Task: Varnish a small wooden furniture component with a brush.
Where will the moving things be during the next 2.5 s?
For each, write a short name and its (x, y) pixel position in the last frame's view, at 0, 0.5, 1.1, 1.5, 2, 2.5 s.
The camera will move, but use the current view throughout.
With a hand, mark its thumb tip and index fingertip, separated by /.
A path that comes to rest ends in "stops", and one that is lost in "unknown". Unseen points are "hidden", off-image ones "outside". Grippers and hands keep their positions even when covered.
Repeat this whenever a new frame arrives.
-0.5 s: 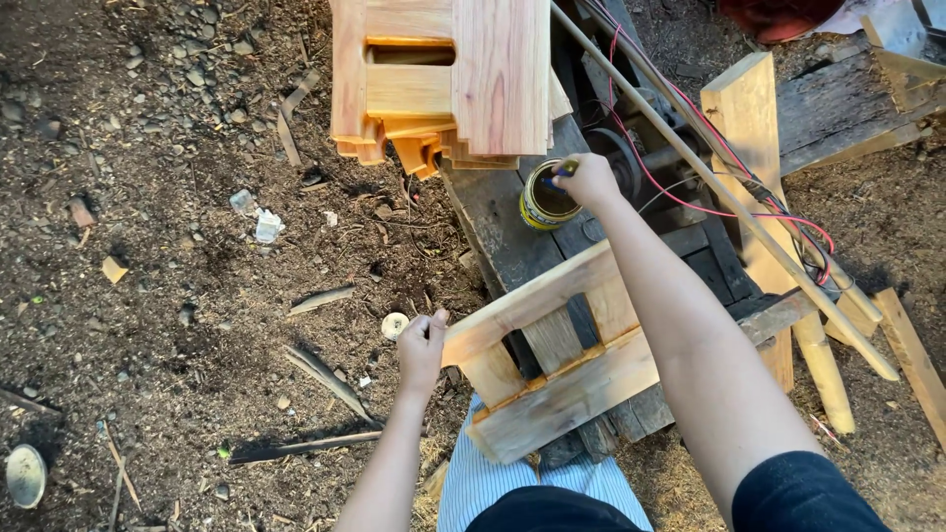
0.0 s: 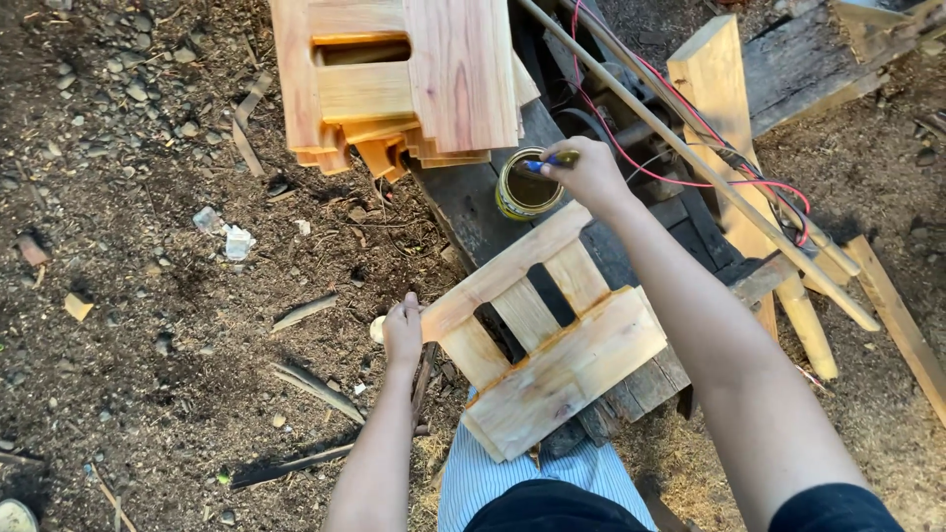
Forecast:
blue-handled paintbrush: (541, 164) (565, 182) (579, 185) (617, 201) (665, 333) (565, 408)
slatted wooden panel: (538, 334) (532, 329) (533, 332) (522, 334) stops
left hand: (412, 293)/(421, 310) (414, 290)/(427, 305) (417, 292)/(422, 295) (393, 300)/(398, 295) (433, 388)/(435, 389) (447, 446)/(454, 440)
right hand: (543, 171)/(545, 157) (578, 187)/(580, 175) (611, 198)/(609, 191) (658, 218)/(640, 218) (709, 326)/(689, 329) (575, 405)/(577, 392)

